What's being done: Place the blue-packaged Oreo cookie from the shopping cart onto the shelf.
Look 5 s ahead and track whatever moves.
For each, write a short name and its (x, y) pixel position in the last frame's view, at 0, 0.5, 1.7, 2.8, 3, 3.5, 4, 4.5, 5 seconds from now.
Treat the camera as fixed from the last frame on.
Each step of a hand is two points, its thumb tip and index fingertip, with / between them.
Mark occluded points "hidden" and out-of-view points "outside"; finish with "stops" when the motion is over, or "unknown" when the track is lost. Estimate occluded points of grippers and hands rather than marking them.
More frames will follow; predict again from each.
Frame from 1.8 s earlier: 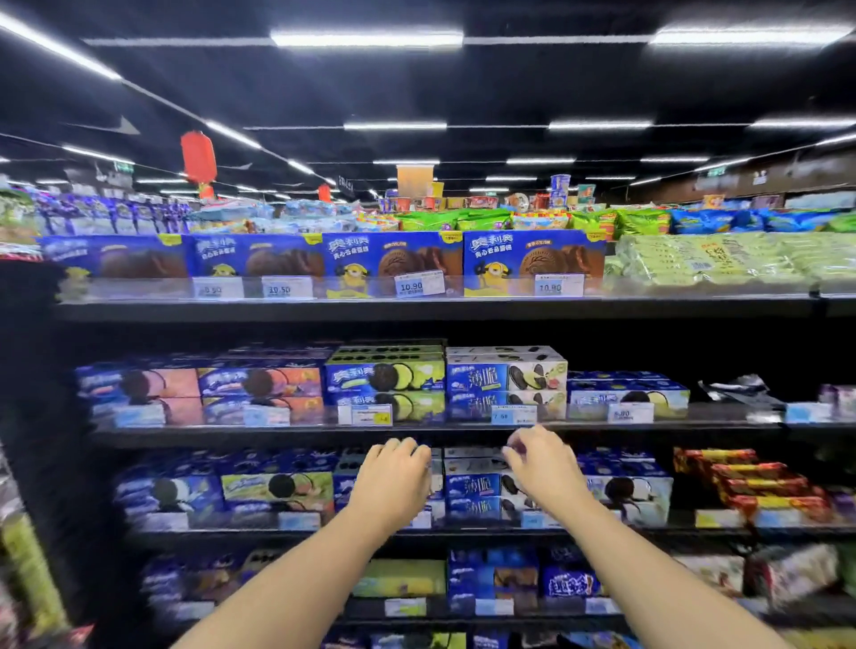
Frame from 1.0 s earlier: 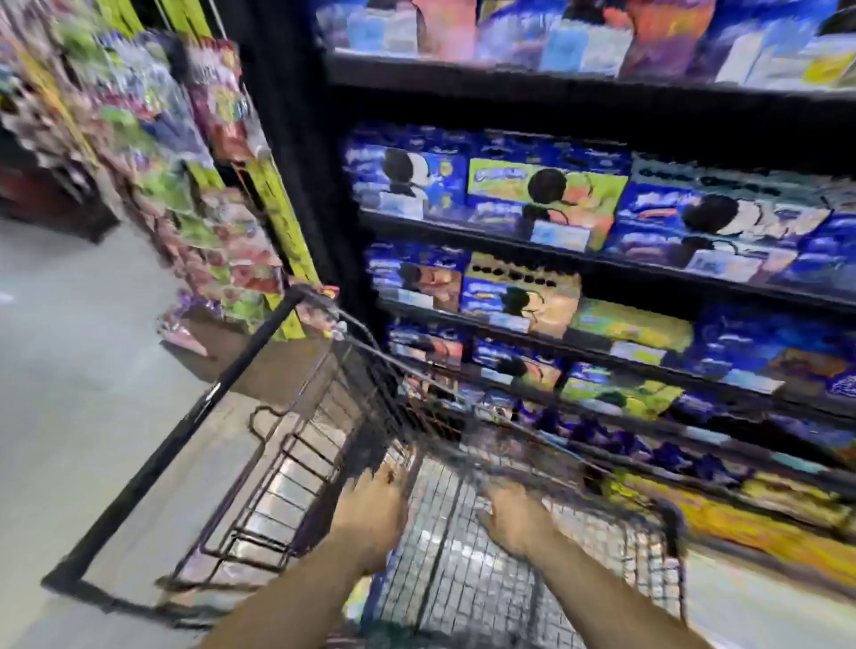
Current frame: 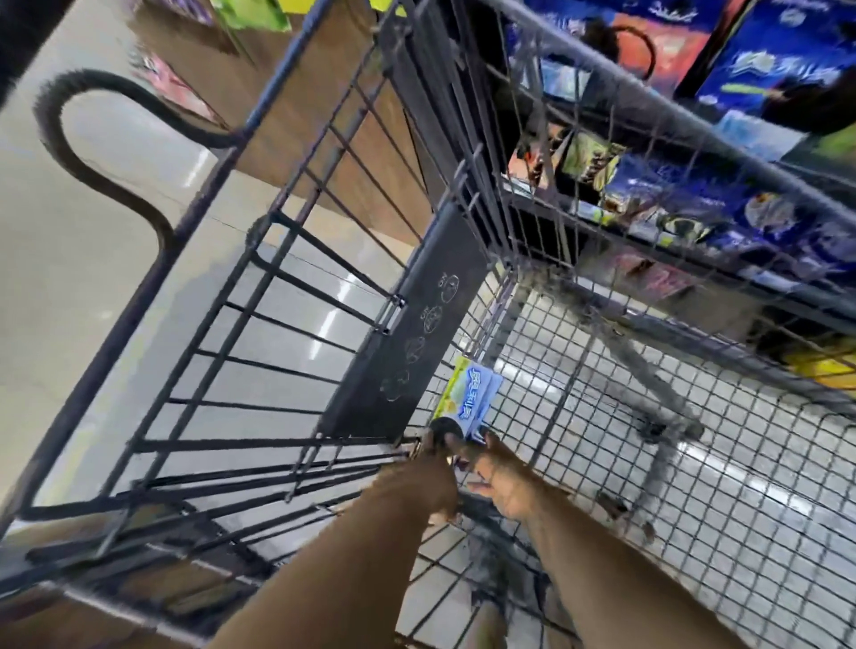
blue and green Oreo cookie box: (457, 418) (494, 430) hidden hidden hidden hidden hidden hidden hidden
left hand: (429, 508)/(434, 440) (462, 460)/(470, 447) unknown
right hand: (444, 437)/(461, 429) (483, 431)/(485, 433) unknown

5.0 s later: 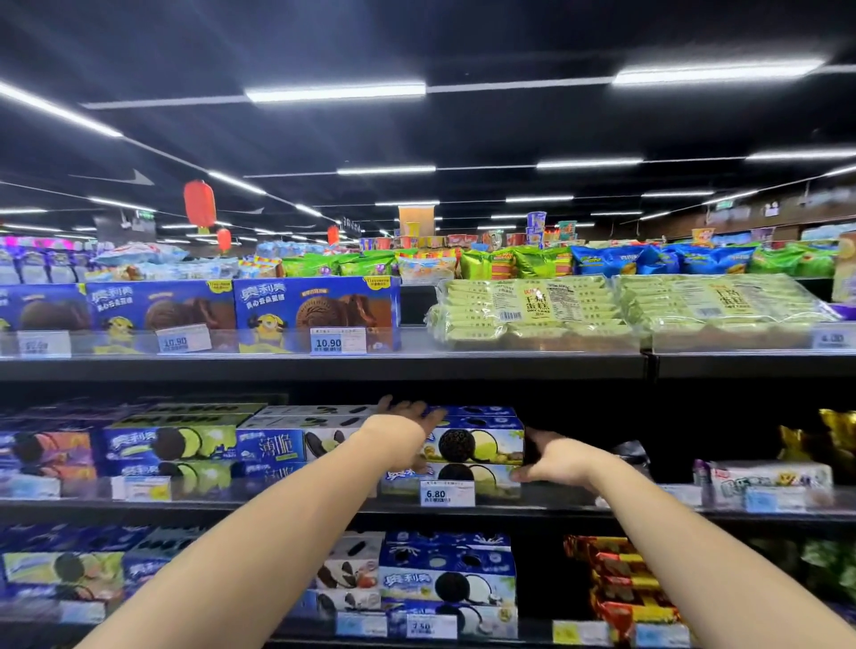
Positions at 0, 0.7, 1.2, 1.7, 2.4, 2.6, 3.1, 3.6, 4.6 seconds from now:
left hand: (425, 465)/(441, 406) (430, 466)/(442, 406) (424, 468)/(438, 408) (404, 498)/(402, 443) (265, 502)/(260, 457) (249, 509)/(253, 461) (196, 525)/(220, 478) (138, 494)/(162, 470) (123, 452)/(160, 410)
right hand: (507, 479)/(510, 429) (506, 482)/(508, 412) (480, 455)/(498, 423) (486, 451)/(516, 396) (314, 476)/(318, 432) (311, 468)/(322, 439) (229, 485)/(238, 451) (200, 494)/(214, 482) (188, 488)/(197, 464)

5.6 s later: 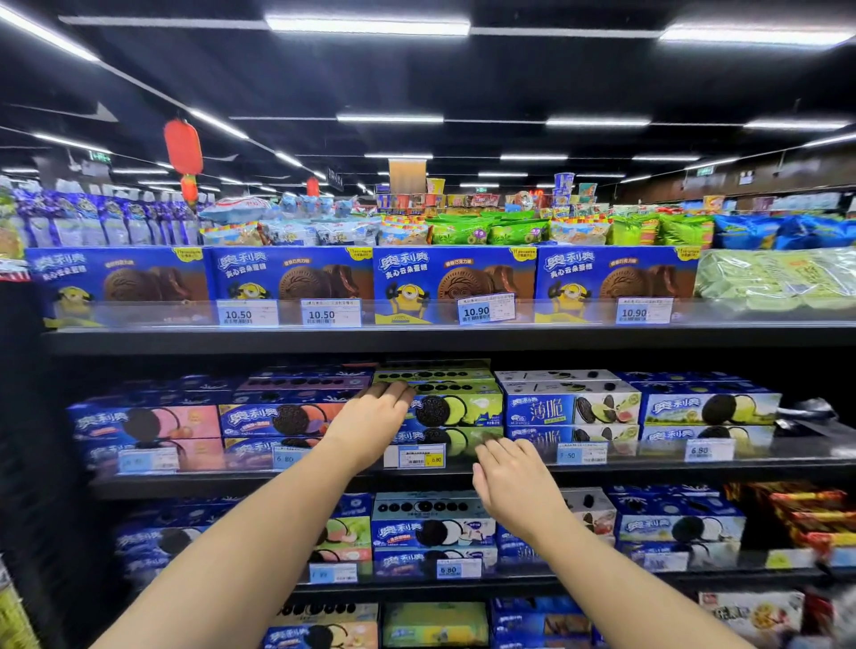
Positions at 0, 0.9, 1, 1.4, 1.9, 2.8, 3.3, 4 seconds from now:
left hand: (381, 425)/(407, 385) (373, 474)/(383, 436) (360, 493)/(367, 453) (291, 491)/(285, 447) (265, 481)/(263, 443) (189, 499)/(189, 458) (131, 489)/(114, 446) (135, 600)/(130, 556)
right hand: (476, 464)/(480, 453) (453, 467)/(453, 451) (438, 474)/(435, 456) (370, 489)/(369, 455) (359, 470)/(361, 441) (253, 479)/(256, 453) (183, 494)/(192, 446) (191, 618)/(203, 564)

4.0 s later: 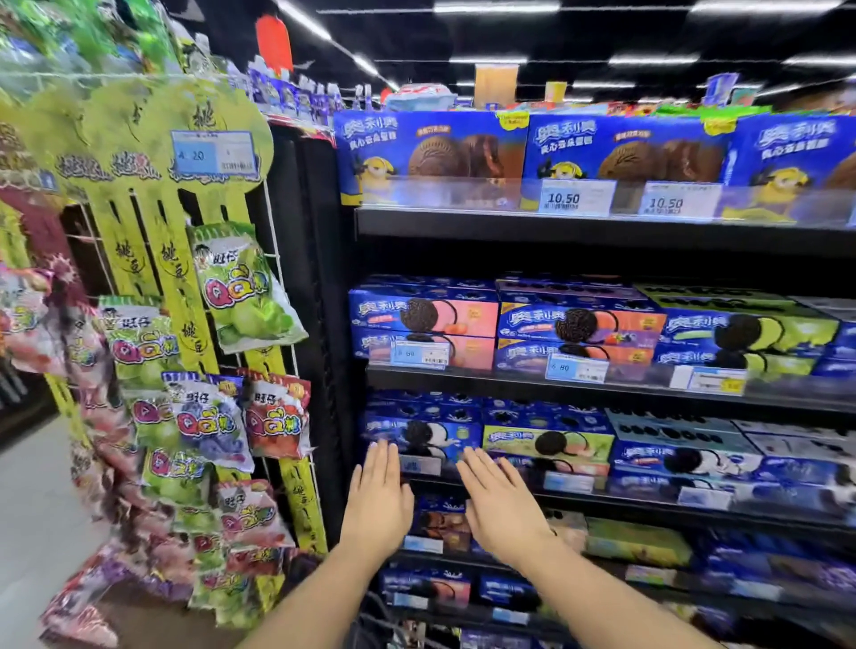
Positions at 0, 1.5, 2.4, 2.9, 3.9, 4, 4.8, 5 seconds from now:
left hand: (404, 479)/(388, 440) (509, 489)/(500, 453) (632, 519)/(627, 478) (637, 515)/(624, 478) outside/(836, 502) outside outside outside
right hand: (465, 503)/(460, 457) (594, 502)/(592, 469) (723, 524)/(710, 486) (738, 521)/(723, 488) outside outside outside outside

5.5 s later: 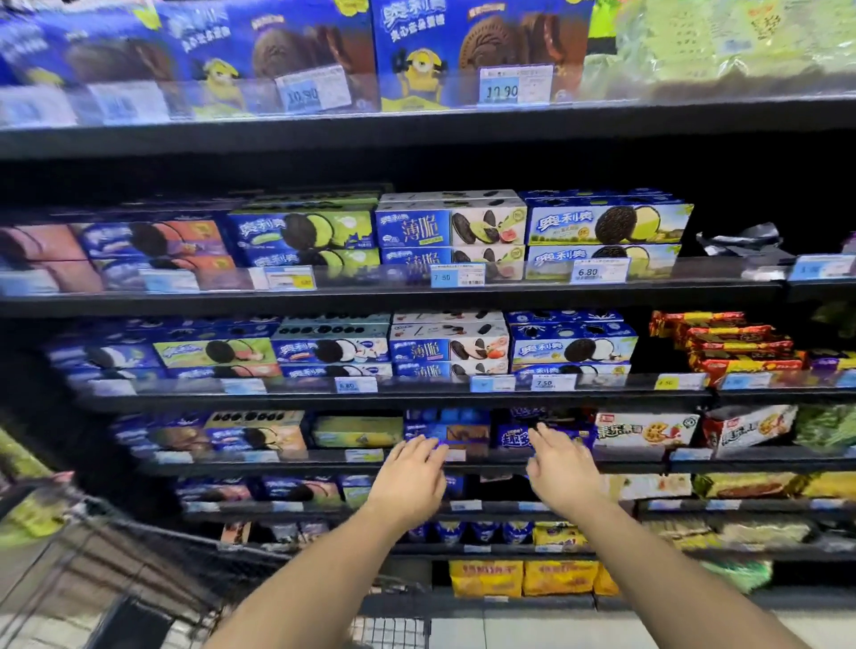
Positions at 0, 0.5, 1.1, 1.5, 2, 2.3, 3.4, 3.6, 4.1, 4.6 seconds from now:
left hand: (440, 469)/(444, 441) (379, 543)/(392, 507) (404, 474)/(396, 443) (404, 461)/(402, 435) (402, 472)/(397, 440) (357, 479)/(357, 448) (220, 479)/(218, 446) (224, 479)/(221, 446) (188, 473)/(184, 444) (158, 470)/(139, 440)
right hand: (531, 456)/(531, 427) (469, 542)/(474, 502) (468, 479)/(470, 452) (488, 472)/(480, 453) (482, 477)/(478, 458) (405, 485)/(400, 457) (287, 473)/(284, 468) (286, 471)/(285, 466) (234, 485)/(232, 454) (203, 480)/(201, 447)

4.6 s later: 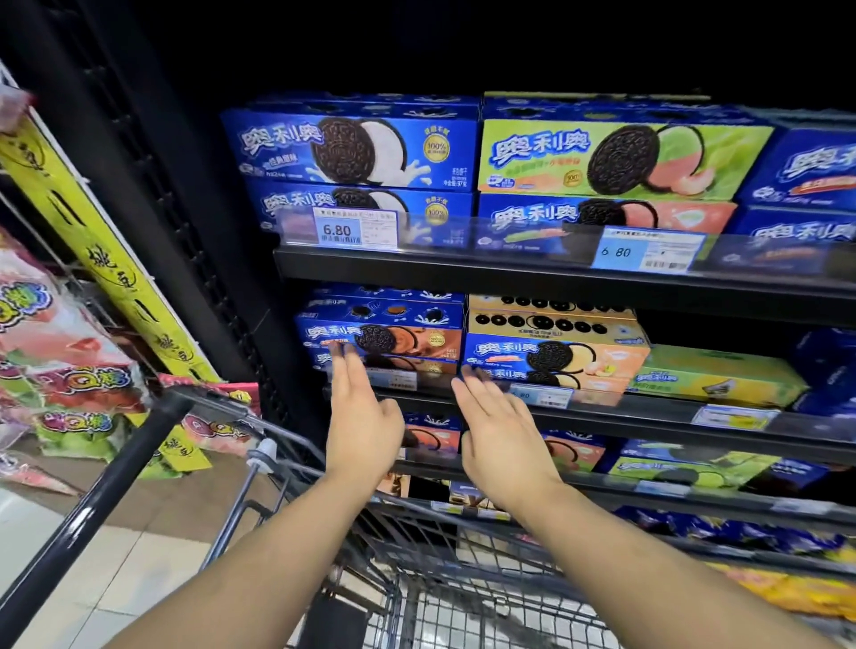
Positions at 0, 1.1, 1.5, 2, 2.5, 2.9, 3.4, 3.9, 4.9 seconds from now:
left hand: (380, 397)/(346, 342) (612, 467)/(586, 418) outside unknown
right hand: (466, 424)/(455, 368) (708, 503)/(684, 442) outside unknown

